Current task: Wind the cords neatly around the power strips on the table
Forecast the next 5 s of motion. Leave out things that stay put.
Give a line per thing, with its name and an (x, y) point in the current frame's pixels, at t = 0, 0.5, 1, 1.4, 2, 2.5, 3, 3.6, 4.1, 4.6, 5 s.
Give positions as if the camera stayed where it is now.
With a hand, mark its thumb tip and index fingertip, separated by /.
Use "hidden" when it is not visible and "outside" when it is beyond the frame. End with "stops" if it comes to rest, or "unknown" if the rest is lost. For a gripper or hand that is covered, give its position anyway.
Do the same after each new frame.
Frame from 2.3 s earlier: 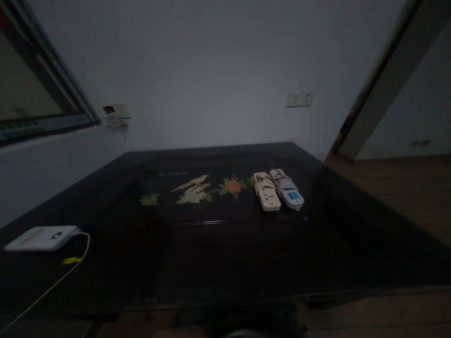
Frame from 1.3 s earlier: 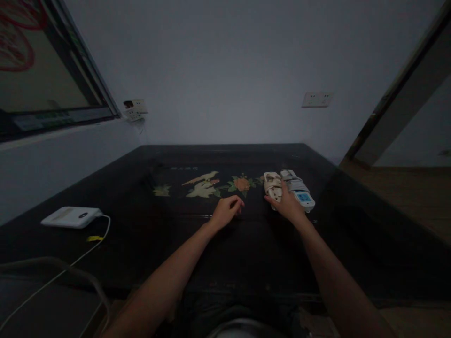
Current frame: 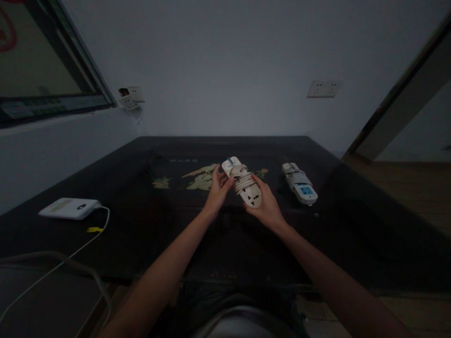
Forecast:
cream power strip with cord: (242, 181) (241, 183) (243, 184) (243, 183) (242, 186) (238, 193) (253, 175) (265, 166) (262, 175) (246, 188) (261, 169)
left hand: (233, 176)/(223, 166) (235, 181)/(230, 177) (233, 180)/(229, 174) (237, 183)/(232, 175) (233, 180)/(232, 175) (207, 165)/(209, 170) (243, 194)/(245, 199) (247, 189)/(245, 193) (227, 177)/(228, 174) (208, 166)/(208, 167) (217, 171)/(218, 172)
right hand: (246, 203)/(252, 175) (249, 205)/(248, 178) (252, 204)/(247, 176) (252, 204)/(247, 175) (251, 208)/(242, 180) (257, 213)/(241, 186) (260, 201)/(263, 164) (266, 189)/(276, 158) (270, 195)/(266, 167) (265, 204)/(251, 177) (265, 199)/(277, 156)

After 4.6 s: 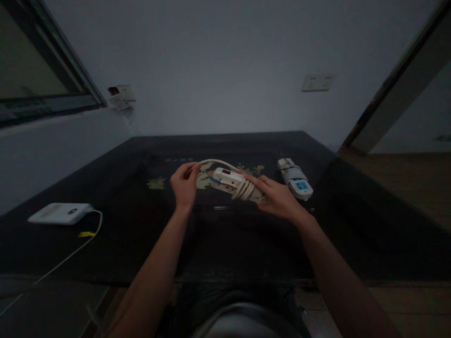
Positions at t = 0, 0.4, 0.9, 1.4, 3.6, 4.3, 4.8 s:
cream power strip with cord: (240, 186) (254, 166) (255, 89) (294, 117) (334, 98) (285, 131) (277, 152)
left hand: (200, 165)/(200, 166) (210, 170)/(211, 171) (251, 206)/(252, 206) (187, 197)/(195, 195) (153, 145)/(155, 145) (213, 151)/(220, 153) (232, 128)/(232, 131)
right hand: (260, 201)/(245, 175) (258, 197)/(269, 152) (263, 136)/(278, 46) (295, 150)/(302, 109) (343, 133)/(349, 75) (307, 161)/(300, 103) (307, 180)/(289, 132)

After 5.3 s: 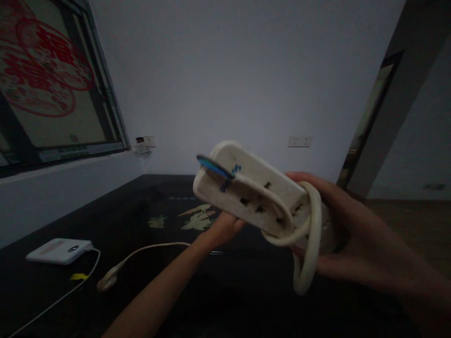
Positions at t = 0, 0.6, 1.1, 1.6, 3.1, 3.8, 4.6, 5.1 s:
cream power strip with cord: (266, 198) (277, 173) (297, 229) (277, 193) (266, 222) (255, 146) (289, 152) (293, 165)
left hand: (252, 216)/(256, 215) (300, 281)/(270, 292) (194, 170)/(199, 164) (262, 245)/(266, 242) (214, 191)/(218, 187) (273, 257)/(272, 253) (186, 240)/(192, 225) (162, 228)/(164, 227)
right hand: (292, 243)/(283, 179) (286, 193)/(288, 164) (325, 250)/(299, 210) (298, 248)/(288, 181) (292, 240)/(270, 199) (258, 195)/(263, 138) (285, 175)/(296, 147) (290, 187)/(300, 160)

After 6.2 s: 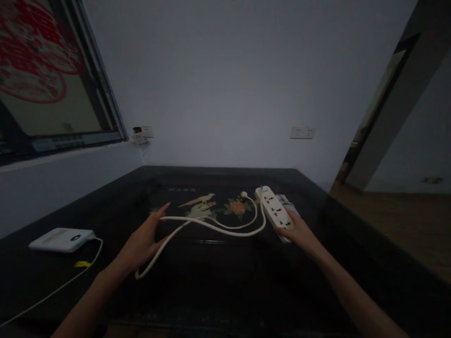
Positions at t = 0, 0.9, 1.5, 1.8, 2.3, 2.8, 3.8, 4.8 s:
cream power strip with cord: (274, 208) (248, 221) (250, 237) (253, 235) (234, 250) (228, 237) (208, 195) (193, 190)
left hand: (172, 233)/(167, 205) (238, 231)/(244, 211) (235, 218)/(244, 205) unknown
right hand: (275, 226)/(278, 207) (255, 243)/(253, 215) (263, 263)/(253, 224) (265, 261)/(257, 224) (256, 276)/(235, 234) (246, 248)/(226, 224) (230, 235)/(228, 237) (303, 268)/(303, 280)

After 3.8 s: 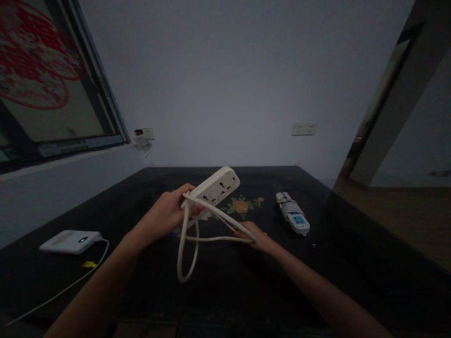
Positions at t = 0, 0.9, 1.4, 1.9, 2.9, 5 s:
cream power strip with cord: (210, 194) (195, 189) (190, 192) (195, 193) (234, 211) (221, 209)
left hand: (203, 205)/(198, 202) (192, 194)/(188, 184) (189, 193)/(186, 189) (198, 192)/(193, 191) (234, 210)/(226, 203) (212, 206)/(211, 204)
right hand: (233, 234)/(231, 235) (307, 264)/(308, 276) unknown

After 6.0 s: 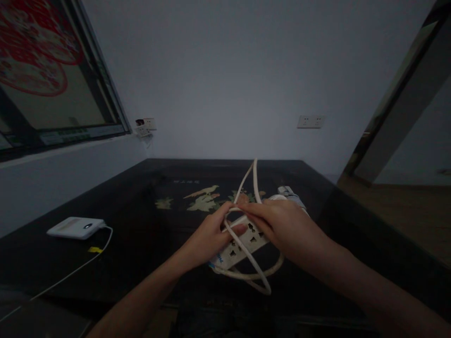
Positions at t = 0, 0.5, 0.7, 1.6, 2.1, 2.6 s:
cream power strip with cord: (247, 235) (235, 208) (231, 202) (237, 205) (250, 219) (245, 214)
left hand: (244, 225)/(244, 210) (229, 202)/(227, 202) (225, 198)/(223, 200) (230, 199)/(230, 196) (234, 209)/(242, 199) (219, 216)/(214, 218)
right hand: (251, 214)/(237, 207) (283, 210)/(272, 206) (265, 232)/(261, 232) (264, 212)/(254, 208) unknown

